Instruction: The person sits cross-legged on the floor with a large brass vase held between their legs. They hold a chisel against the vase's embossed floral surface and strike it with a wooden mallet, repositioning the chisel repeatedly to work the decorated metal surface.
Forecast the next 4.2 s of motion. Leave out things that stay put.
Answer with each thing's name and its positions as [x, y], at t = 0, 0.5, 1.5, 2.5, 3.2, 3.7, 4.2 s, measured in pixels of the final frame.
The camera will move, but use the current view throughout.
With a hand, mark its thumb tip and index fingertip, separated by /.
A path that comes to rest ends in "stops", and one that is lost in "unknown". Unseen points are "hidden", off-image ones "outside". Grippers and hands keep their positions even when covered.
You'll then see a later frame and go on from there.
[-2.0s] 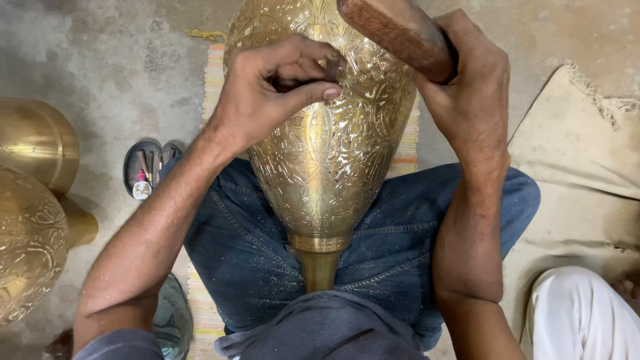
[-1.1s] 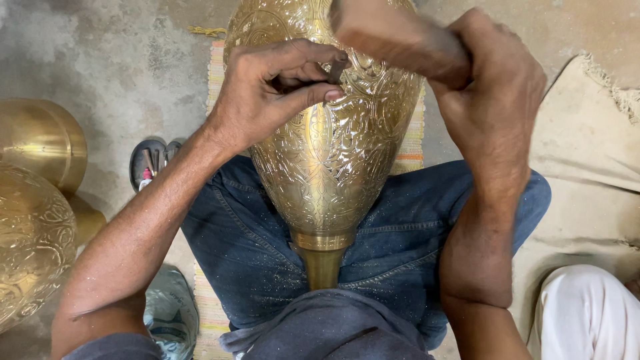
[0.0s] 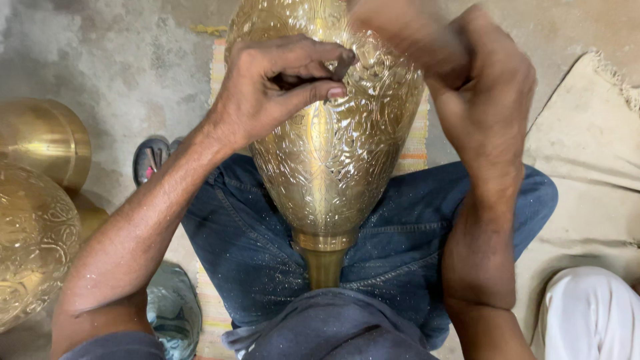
small metal chisel: [342, 68] [355, 62] [378, 50] [391, 50] [398, 48] hidden hidden
wooden block mallet: [415, 38] [418, 33] [452, 13] [529, 7] [522, 0] [413, 39] [432, 41]
left hand: [338, 93]/[339, 68] [350, 86]/[355, 53] [367, 75]/[375, 43] [380, 74]/[393, 35] [379, 77]/[396, 38] [381, 77]/[401, 41] [372, 76]/[393, 45]
right hand: [432, 60]/[450, 53] [450, 51]/[466, 45] [474, 44]/[493, 34] [458, 37]/[489, 26] [455, 34]/[482, 26] [469, 47]/[482, 21] [477, 40]/[497, 18]

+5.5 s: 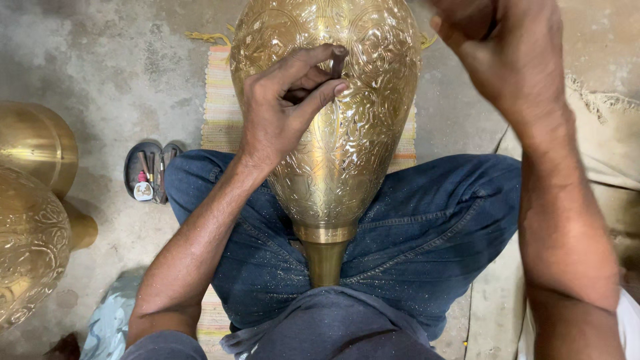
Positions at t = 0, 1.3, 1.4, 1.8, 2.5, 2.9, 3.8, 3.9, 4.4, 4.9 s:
small metal chisel: [337, 64] [355, 60] [356, 62] [358, 61] [361, 62] [364, 57] stops
wooden block mallet: [465, 12] [458, 20] [414, 31] [412, 32] [403, 30] [465, 20] [406, 27] [469, 28] [467, 31] [503, 36]
left hand: [341, 88]/[331, 51] [356, 79]/[351, 50] [356, 80]/[351, 50] [359, 80]/[354, 49] [361, 80]/[354, 56] [364, 79]/[359, 40] [363, 81]/[358, 57] [363, 78]/[358, 48] [360, 82]/[355, 53] [362, 80]/[360, 43]
right hand: [448, 32]/[471, 20] [462, 41]/[464, 33] [471, 39]/[471, 23] [456, 38]/[470, 27] [449, 42]/[454, 16] [436, 30]/[464, 27] [448, 43]/[456, 28] [438, 43]/[474, 46] [440, 47]/[467, 54] [472, 31]/[467, 32]

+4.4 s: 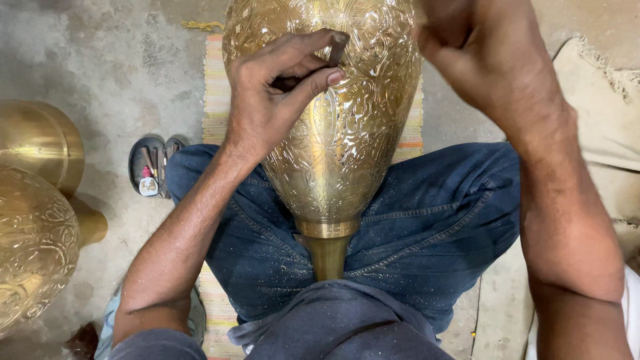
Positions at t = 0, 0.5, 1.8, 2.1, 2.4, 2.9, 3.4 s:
small metal chisel: [336, 53] [337, 53] [341, 52] [329, 64] [316, 78] [296, 99] [291, 107]
wooden block mallet: [448, 18] [489, 22] [426, 10] [388, 36] [378, 49] [357, 59] [305, 37]
left hand: [333, 78]/[326, 47] [335, 77]/[330, 36] [333, 74]/[332, 43] [332, 69]/[330, 44] [313, 67]/[303, 41] [304, 109]/[285, 88] [306, 114]/[283, 101]
right hand: [420, 37]/[449, 43] [455, 17]/[448, 19] [431, 50]/[448, 31] [427, 40]/[438, 18] [414, 49]/[420, 31] [391, 57]/[402, 51] [407, 47]/[416, 36]

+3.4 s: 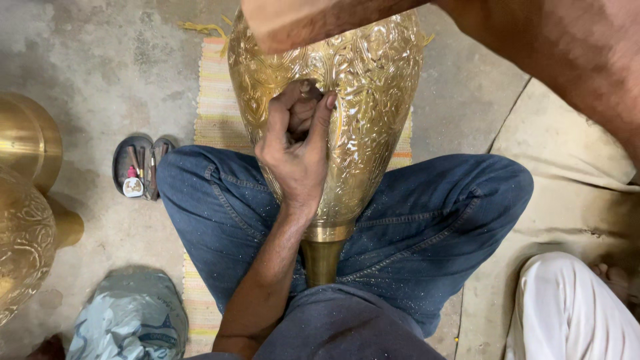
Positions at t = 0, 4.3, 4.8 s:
small metal chisel: [313, 92] hidden [326, 85]
wooden block mallet: [335, 14] [373, 55] hidden
left hand: [329, 101]/[305, 85] [338, 101]/[325, 83] [336, 100]/[319, 73]
right hand: [448, 30]/[459, 19] [436, 38]/[450, 39] unknown

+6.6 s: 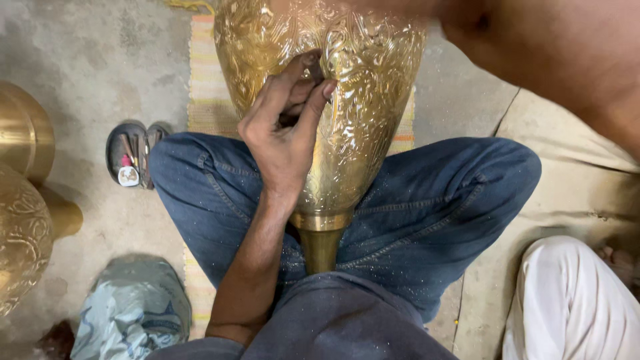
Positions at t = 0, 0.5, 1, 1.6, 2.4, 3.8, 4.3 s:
wooden block mallet: [380, 6] [367, 6] outside [369, 21] [380, 4] hidden [483, 6]

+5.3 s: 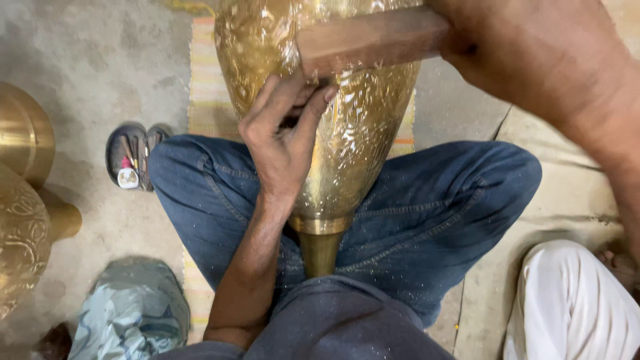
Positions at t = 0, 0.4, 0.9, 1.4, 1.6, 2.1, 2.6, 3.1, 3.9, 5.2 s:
small metal chisel: [310, 79] [306, 82] [307, 97] hidden hidden hidden hidden hidden hidden [316, 95]
wooden block mallet: [378, 41] [401, 9] [356, 12] [364, 43] [347, 49] [356, 58] [358, 51] [358, 49] [363, 55] [361, 33]
left hand: [329, 94]/[313, 67] [323, 99]/[297, 69] [321, 104]/[297, 84] [319, 103]/[293, 87] [320, 104]/[295, 84] [321, 104]/[296, 82] [322, 105]/[298, 82] [321, 104]/[299, 79] [323, 104]/[303, 80] [325, 109]/[311, 91]
right hand: [444, 33]/[456, 15] [432, 44]/[454, 4] [434, 17]/[473, 12] [409, 6]/[444, 6] [415, 28]/[436, 15] [416, 34]/[426, 15] [421, 31]/[434, 19] [399, 40]/[408, 31] [427, 31]/[432, 20] [410, 47]/[417, 21]

